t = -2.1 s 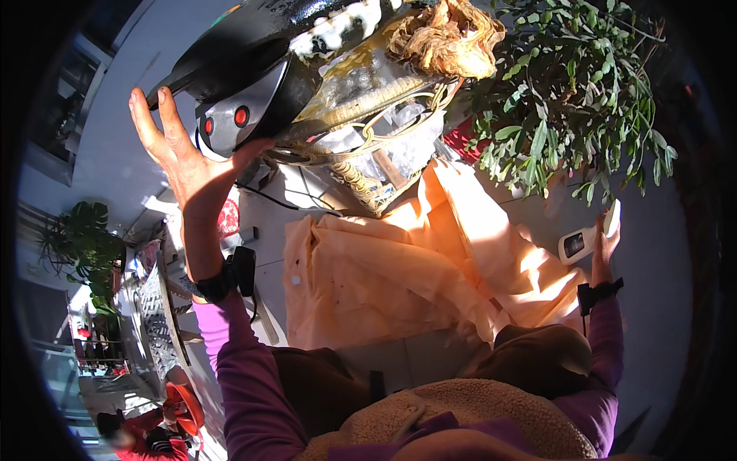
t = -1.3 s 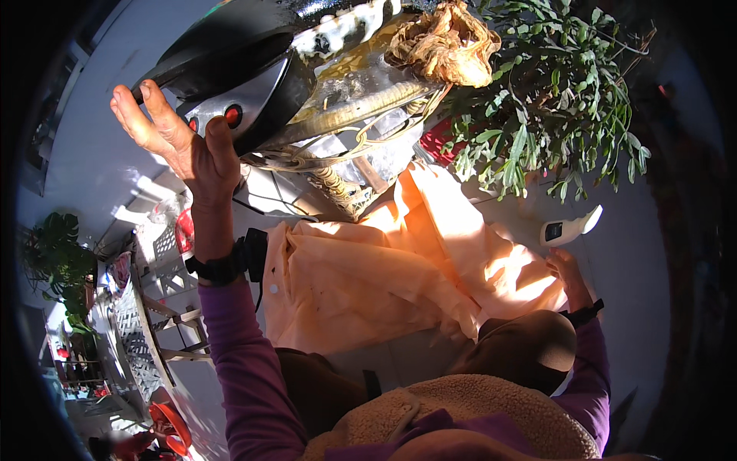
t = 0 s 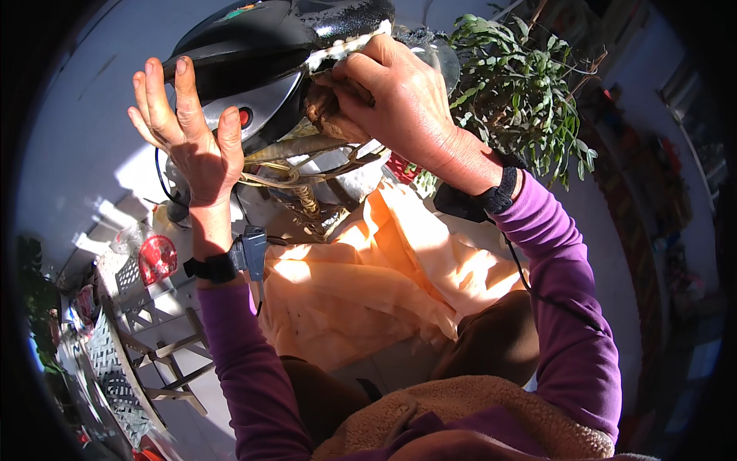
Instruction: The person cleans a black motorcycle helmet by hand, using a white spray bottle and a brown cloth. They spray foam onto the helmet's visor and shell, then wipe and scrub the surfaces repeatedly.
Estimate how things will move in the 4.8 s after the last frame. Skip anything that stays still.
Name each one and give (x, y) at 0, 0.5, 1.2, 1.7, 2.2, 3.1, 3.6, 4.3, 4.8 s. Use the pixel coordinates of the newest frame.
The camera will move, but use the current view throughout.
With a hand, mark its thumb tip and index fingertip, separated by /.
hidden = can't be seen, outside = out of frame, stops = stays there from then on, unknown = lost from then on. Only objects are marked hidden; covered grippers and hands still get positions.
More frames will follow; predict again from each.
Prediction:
crumpled brown cloth: (332, 109) (362, 93) (401, 74) (407, 77) (407, 77) (407, 77) (407, 77) (407, 77) (414, 47)
dark steel wool scrubber: hidden hidden (438, 31) (401, 39) (426, 50) (438, 26) (420, 139) (393, 272) (393, 272)
black helmet-like appliance with red buttons: (271, 60) (280, 64) (285, 48) (294, 38) (295, 40) (298, 35) (245, 102) (279, 50) (294, 38)
left hand: (245, 107)/(189, 54) (234, 100)/(183, 56) (215, 113)/(180, 65) (222, 118)/(169, 72) (220, 119)/(154, 78) (227, 118)/(167, 74) (219, 106)/(163, 67) (216, 121)/(167, 90) (222, 117)/(164, 73)
right hand: (346, 91)/(353, 74) (371, 103)/(369, 79) (445, 95)/(440, 71) (416, 37)/(405, 22) (442, 46)/(443, 35) (458, 25)/(450, 23) (506, 74)/(495, 59) (472, 88)/(465, 69) (437, 49)/(428, 29)

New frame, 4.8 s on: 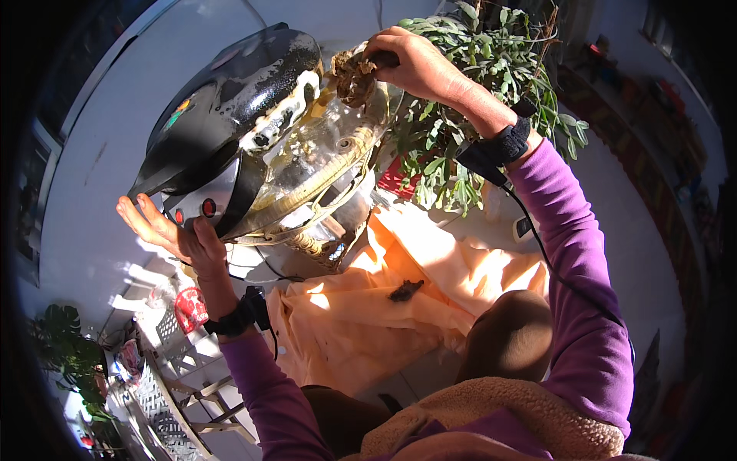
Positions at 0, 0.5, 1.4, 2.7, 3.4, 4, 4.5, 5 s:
crumpled brown cloth: (356, 76) (333, 71) (350, 87) (343, 91) (322, 105) (284, 139) (263, 161) (221, 204)
black helmet-like appliance with red buttons: (228, 124) (228, 127) (221, 135) (217, 127) (205, 121) (199, 133) (202, 136) (196, 136)
left hand: (193, 212)/(138, 191) (195, 215)/(138, 191) (179, 185)/(147, 174) (229, 186)/(153, 165) (146, 172)/(130, 167) (154, 167)/(133, 160) stops
right hand: (378, 71)/(363, 53) (336, 86)/(332, 77) (350, 103)/(335, 75) (347, 104)/(333, 81) (329, 119)/(311, 96) (293, 141)/(264, 130) (275, 160)/(248, 156) (240, 211)/(214, 202)

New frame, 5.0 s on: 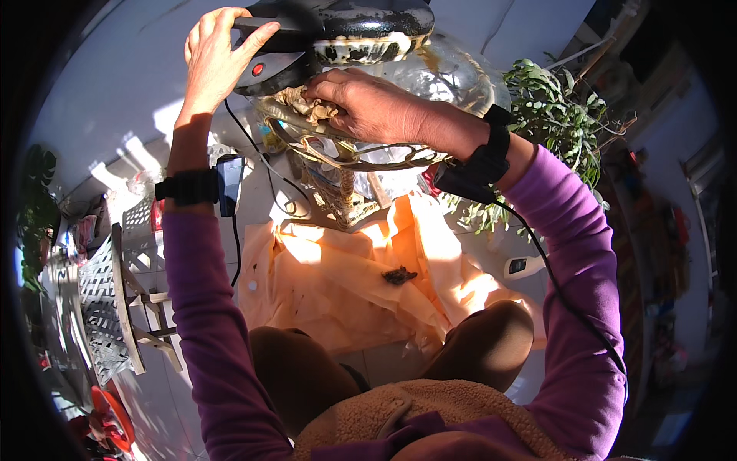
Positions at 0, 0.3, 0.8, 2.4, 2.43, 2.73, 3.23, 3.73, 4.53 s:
crumpled brown cloth: (309, 105) (390, 94) (445, 85) (435, 104) (437, 104) (465, 86) (454, 94) (465, 79) (463, 101)
right hand: (330, 120)/(307, 98) (407, 92)/(394, 71) (465, 65)/(458, 50) (466, 115)/(450, 97) (467, 119)/(451, 101) (483, 102)/(471, 85) (478, 110)/(463, 92) (487, 96)/(474, 82) (462, 103)/(470, 102)

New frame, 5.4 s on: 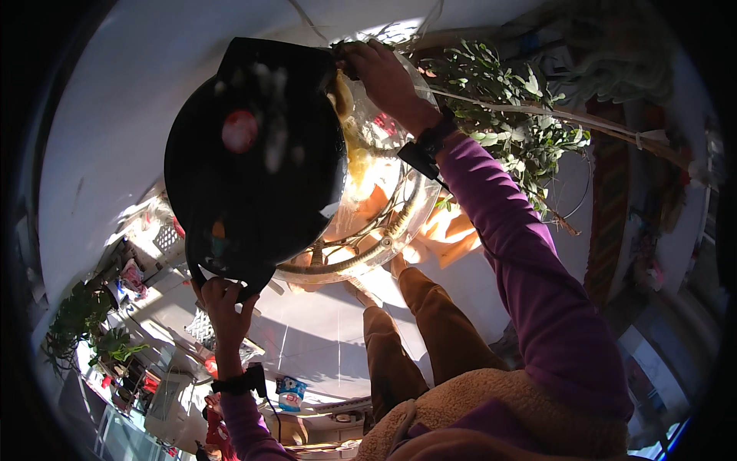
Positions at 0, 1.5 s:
crumpled brown cloth: (348, 60) (387, 58)
right hand: (358, 69)/(346, 54) (388, 72)/(388, 52)

